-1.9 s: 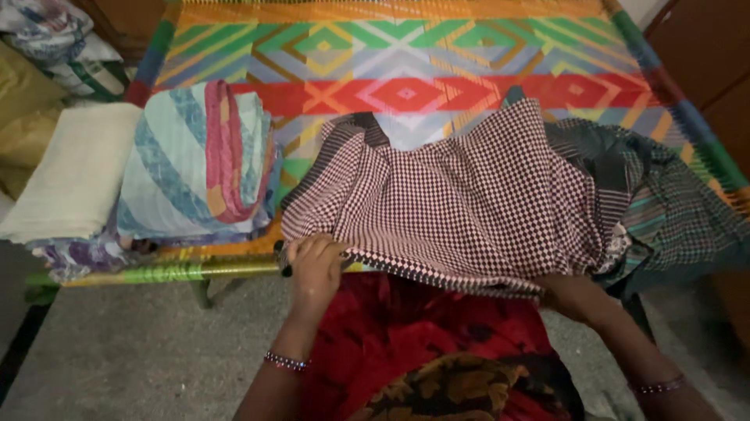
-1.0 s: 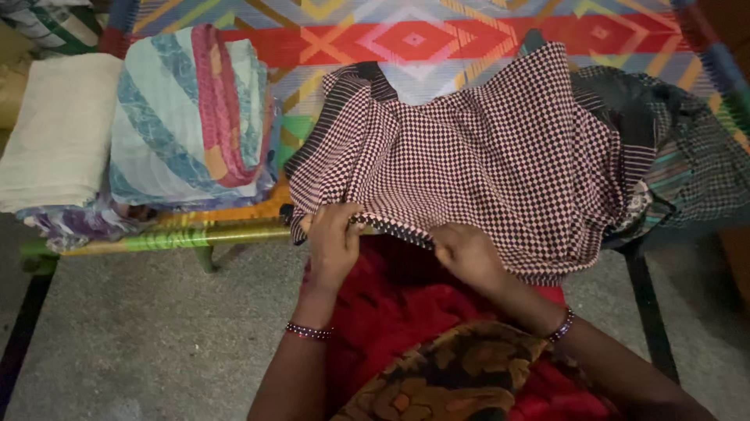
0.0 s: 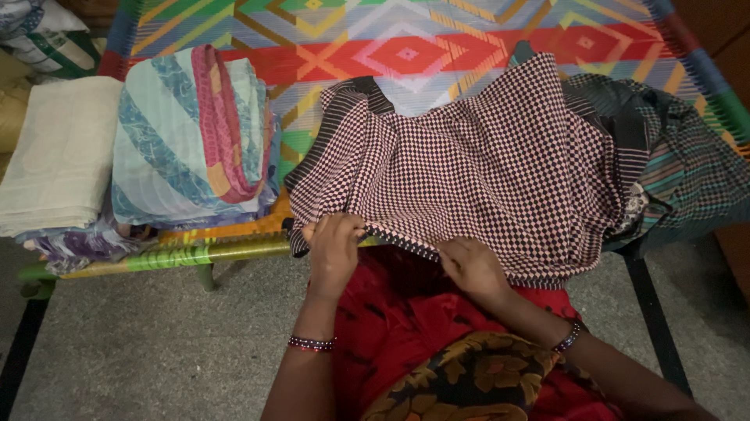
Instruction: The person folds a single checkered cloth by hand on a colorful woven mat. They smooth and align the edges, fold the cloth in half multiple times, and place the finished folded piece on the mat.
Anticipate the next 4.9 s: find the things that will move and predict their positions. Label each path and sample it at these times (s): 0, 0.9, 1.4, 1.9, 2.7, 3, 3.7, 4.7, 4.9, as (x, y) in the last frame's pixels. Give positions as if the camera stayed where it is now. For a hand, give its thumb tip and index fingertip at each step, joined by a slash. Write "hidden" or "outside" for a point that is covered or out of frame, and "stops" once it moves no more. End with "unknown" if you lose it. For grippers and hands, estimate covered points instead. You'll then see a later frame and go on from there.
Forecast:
pink and black checkered cloth: (463, 181) (461, 171) (468, 176) (470, 176) (469, 181) (479, 173) (486, 171) (480, 164) (483, 151)
left hand: (358, 227)/(359, 225) (410, 251)/(414, 245) (406, 248)/(408, 244) (427, 258)/(417, 251) (361, 226)/(340, 207) (349, 234)/(343, 223) (358, 243)/(350, 238) (430, 211)/(439, 188) (383, 165)/(374, 158)
right hand: (442, 257)/(439, 247) (505, 226)/(501, 221) (424, 282)/(421, 232) (451, 236)/(443, 233) (493, 228)/(479, 219) (517, 200)/(507, 190) (502, 162)/(483, 150) (506, 163)/(484, 138) (525, 134)/(505, 113)

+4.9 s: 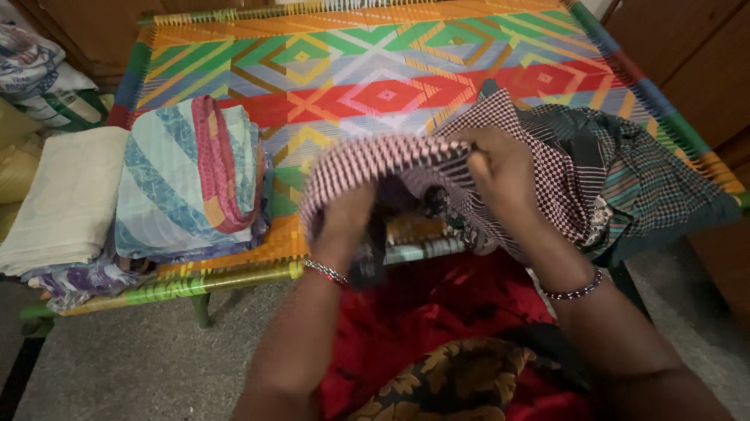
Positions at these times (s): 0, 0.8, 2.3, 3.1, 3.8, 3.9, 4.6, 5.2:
pink and black checkered cloth: (451, 170) (438, 203) (441, 202) stops
left hand: (365, 188)/(357, 182) (325, 241)/(333, 226) (374, 259)/(373, 250) (397, 275)/(387, 260) (377, 267)/(370, 263) (373, 265)/(367, 259) (347, 256)/(349, 240) (346, 254)/(355, 240)
right hand: (479, 151)/(460, 134) (455, 243)/(436, 232) (476, 234)/(459, 219) (484, 220)/(469, 205) (496, 214)/(483, 201) (497, 215)/(483, 202) (494, 234)/(476, 226) (414, 320)/(398, 259)

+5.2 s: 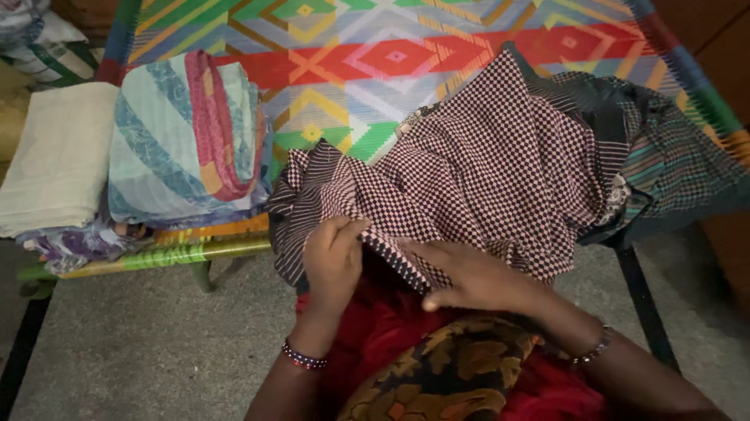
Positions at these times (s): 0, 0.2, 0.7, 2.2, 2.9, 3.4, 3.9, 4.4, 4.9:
pink and black checkered cloth: (459, 185) (459, 186) (456, 184) (458, 194) (450, 197) (447, 193) (448, 195) (443, 188) (451, 188)
left hand: (353, 235)/(363, 221) (373, 237)/(381, 223) (349, 236)/(352, 215) (328, 263)/(326, 265) (349, 261)/(330, 232) (329, 296)/(315, 266) (332, 287)/(330, 286) (304, 279)/(296, 235) (388, 244)/(393, 227)
right hand: (423, 306)/(408, 242) (404, 272)/(400, 224) (490, 204)/(468, 191) (409, 253)/(397, 248) (380, 310)/(376, 298) (401, 255)/(395, 255) (401, 237)/(402, 240) (481, 147)/(487, 146) (412, 227)/(409, 221)

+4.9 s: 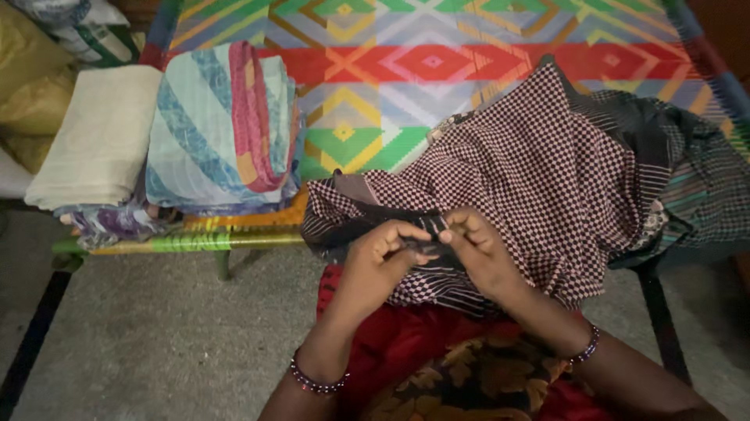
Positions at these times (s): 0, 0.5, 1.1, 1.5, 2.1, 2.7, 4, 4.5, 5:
pink and black checkered cloth: (492, 199) (500, 195) (504, 198) (504, 197) (478, 210) (460, 207) (462, 208) (427, 186) (475, 81)
left hand: (424, 250)/(429, 233) (431, 236)/(412, 223) (429, 253)/(421, 243) (422, 242)/(420, 232) (201, 177)/(196, 164) (187, 187)/(181, 182) (162, 210)/(158, 210) (159, 108)/(147, 92) unknown
right hand: (445, 234)/(442, 228) (444, 247)/(437, 235) (461, 220)/(456, 225) (444, 244)/(435, 246) (469, 243)/(458, 228) (429, 325)/(420, 297) (494, 266)/(493, 261) (644, 135)/(643, 117) (724, 89)/(724, 90)

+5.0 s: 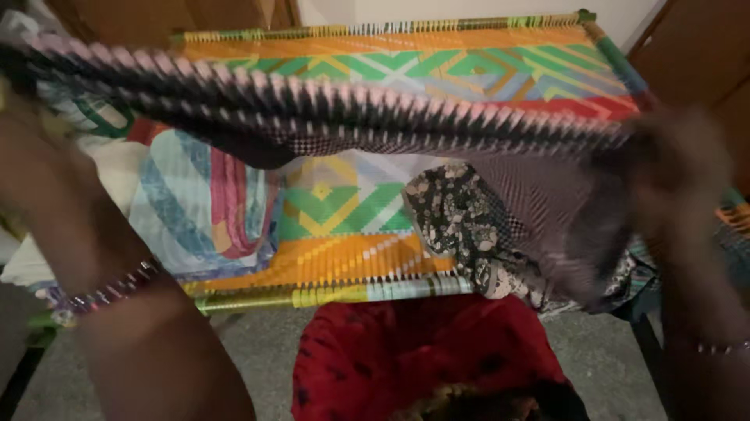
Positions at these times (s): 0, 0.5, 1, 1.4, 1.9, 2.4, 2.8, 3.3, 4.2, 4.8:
pink and black checkered cloth: (434, 140) (446, 238) (462, 229) (481, 229) (507, 238) (512, 239) (498, 234) (483, 238) stops
right hand: (637, 140)/(638, 140) (543, 306)/(527, 302) (424, 316)/(428, 294) (545, 321)/(528, 315) (660, 248)/(644, 244) (671, 242)/(654, 234) (665, 236)/(667, 228) (620, 254)/(623, 243) (575, 288)/(563, 273) (602, 266)/(598, 252)

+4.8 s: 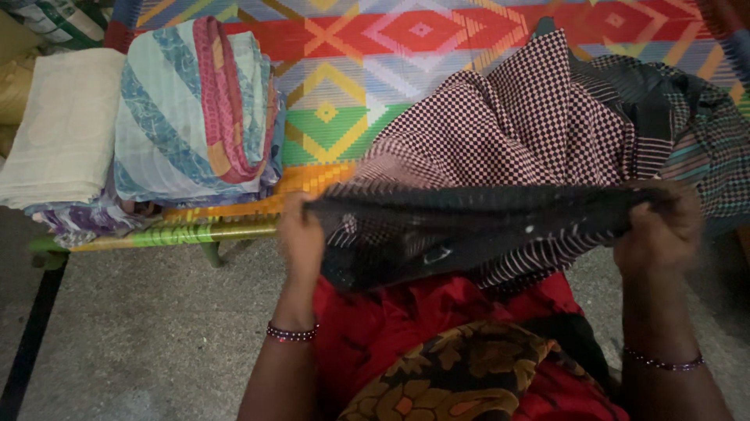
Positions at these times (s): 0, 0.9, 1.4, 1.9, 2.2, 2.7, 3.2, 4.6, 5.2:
pink and black checkered cloth: (498, 181) (490, 177) (485, 177) (492, 179) (490, 178) (498, 170) (482, 187) (469, 191) (471, 190)
left hand: (314, 210)/(314, 196) (381, 252)/(385, 252) (411, 285)/(419, 282) (365, 260)/(370, 243) (348, 256)/(353, 254) (301, 281)/(308, 276) (292, 286)/(287, 287) (268, 260)/(262, 255) (301, 274)/(300, 263)
right hand: (637, 211)/(636, 196) (616, 216)/(612, 209) (620, 209)/(619, 202) (630, 211)/(626, 204) (641, 197)/(639, 193) (746, 172)/(716, 167) (638, 232)/(622, 214) (636, 212)/(630, 204) (637, 230)/(621, 209)

